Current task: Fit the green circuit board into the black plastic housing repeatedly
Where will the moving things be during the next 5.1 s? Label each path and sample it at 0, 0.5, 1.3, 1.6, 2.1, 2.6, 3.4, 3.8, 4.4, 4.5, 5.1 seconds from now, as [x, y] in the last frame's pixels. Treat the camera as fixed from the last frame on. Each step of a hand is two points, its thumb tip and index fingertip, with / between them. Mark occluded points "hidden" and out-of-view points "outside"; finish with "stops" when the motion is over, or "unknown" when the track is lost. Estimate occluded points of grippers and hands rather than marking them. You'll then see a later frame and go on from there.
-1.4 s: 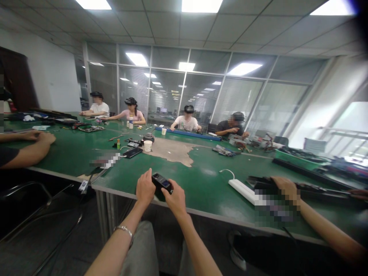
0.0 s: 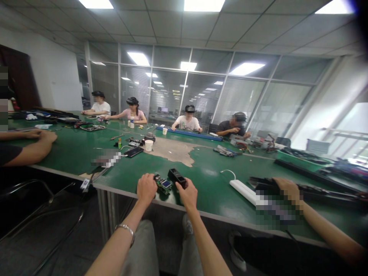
black plastic housing: [177, 179] [164, 177] [162, 185] [162, 184] [170, 169] [174, 180] [162, 177] [161, 184] [161, 182] [162, 179] [178, 178]
left hand: [152, 179]/[154, 177] [150, 179]/[152, 170] [153, 179]/[156, 172] [153, 179]/[156, 169] [151, 178]/[152, 169] [153, 178]/[154, 176] [151, 178]/[152, 170] [151, 178]/[152, 169] [151, 178]/[151, 169] [152, 178]/[151, 169] [152, 178]/[153, 172]
right hand: [179, 182]/[183, 179] [168, 181]/[170, 178] [163, 191]/[167, 182] [162, 190]/[166, 183] [172, 178]/[177, 171] [176, 183]/[186, 177] [165, 183]/[169, 177] [162, 189]/[167, 180] [164, 188]/[167, 181] [165, 184]/[169, 176] [179, 182]/[189, 174]

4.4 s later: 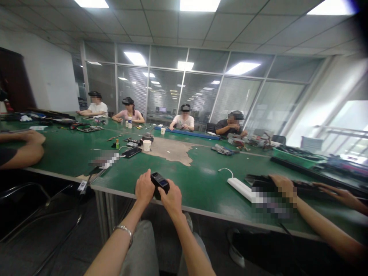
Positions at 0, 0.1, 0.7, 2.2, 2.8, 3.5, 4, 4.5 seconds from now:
black plastic housing: [160, 182] [161, 179] [176, 177] [160, 182] [160, 183] [179, 179] [172, 176] [158, 177]
left hand: [149, 178]/[149, 170] [150, 178]/[150, 170] [150, 179]/[151, 172] [148, 178]/[148, 168] [150, 178]/[151, 170] [149, 184]/[155, 178] [149, 181]/[154, 179] [147, 180]/[148, 171]
right hand: [162, 188]/[166, 181] [163, 184]/[167, 176] [177, 182]/[187, 174] [161, 185]/[164, 180] [161, 187]/[165, 182] [179, 184]/[189, 176] [173, 181]/[179, 176] [160, 180]/[165, 174]

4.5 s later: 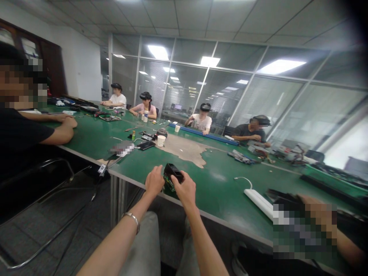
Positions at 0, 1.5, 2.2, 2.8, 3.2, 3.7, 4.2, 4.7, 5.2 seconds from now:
black plastic housing: [173, 173] [180, 169] [194, 177] [194, 180] [183, 172] [174, 173] [173, 179] [184, 168] [190, 178]
left hand: [160, 174]/[163, 166] [165, 175]/[166, 170] [165, 177]/[166, 172] [165, 176]/[168, 170] [164, 176]/[167, 172] [163, 175]/[165, 174] [162, 174]/[163, 169] stops
right hand: [175, 176]/[180, 171] [181, 175]/[187, 169] [194, 181]/[205, 178] [196, 183]/[200, 182] [187, 175]/[187, 175] [176, 176]/[180, 173] [173, 182]/[178, 178] [186, 172]/[191, 167] [189, 181]/[201, 176]

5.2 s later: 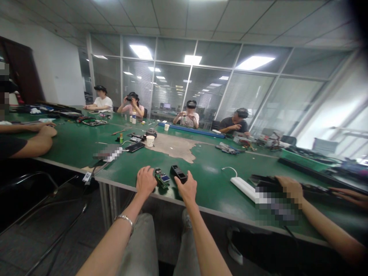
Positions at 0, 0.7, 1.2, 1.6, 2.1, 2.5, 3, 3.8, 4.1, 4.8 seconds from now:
black plastic housing: [179, 175] [175, 172] [164, 171] [161, 176] [162, 180] [167, 169] [180, 174] [179, 174] [166, 171] [162, 177]
right hand: [177, 177]/[189, 171] [176, 176]/[180, 172] [164, 174]/[168, 171] [163, 180]/[167, 174] [163, 181]/[169, 175] [169, 172]/[173, 168] [180, 176]/[187, 173] [181, 178]/[185, 175] [169, 177]/[173, 172] [164, 182]/[170, 174]

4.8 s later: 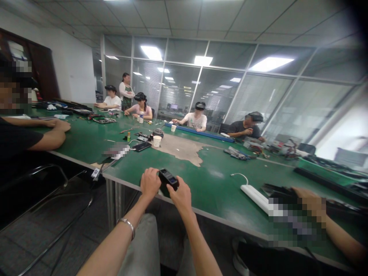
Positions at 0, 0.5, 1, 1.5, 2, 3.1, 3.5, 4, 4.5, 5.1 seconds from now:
black plastic housing: [168, 179] [168, 180] [188, 174] [188, 178] [179, 172] [169, 180] [169, 180] [183, 175] [183, 178] [179, 175]
right hand: [171, 185]/[177, 176] [170, 185]/[174, 177] [190, 177]/[196, 173] [188, 182]/[195, 177] [183, 179]/[186, 174] [171, 185]/[175, 176] [172, 183]/[175, 176] [187, 178]/[192, 174] [184, 183]/[189, 178] [183, 181]/[185, 176]

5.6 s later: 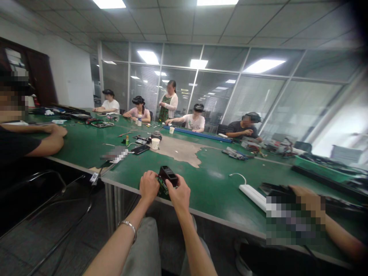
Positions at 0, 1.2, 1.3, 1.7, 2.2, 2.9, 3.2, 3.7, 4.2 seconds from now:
black plastic housing: [168, 176] [165, 183] [165, 183] [165, 183] [164, 183] [164, 181] [166, 181] [172, 171] [182, 179]
right hand: [170, 181]/[174, 175] [165, 188]/[172, 179] [166, 188]/[173, 179] [166, 186]/[172, 180] [165, 187]/[170, 181] [166, 185]/[171, 179] [168, 185]/[172, 179] [175, 177]/[179, 172] [184, 182]/[191, 179]

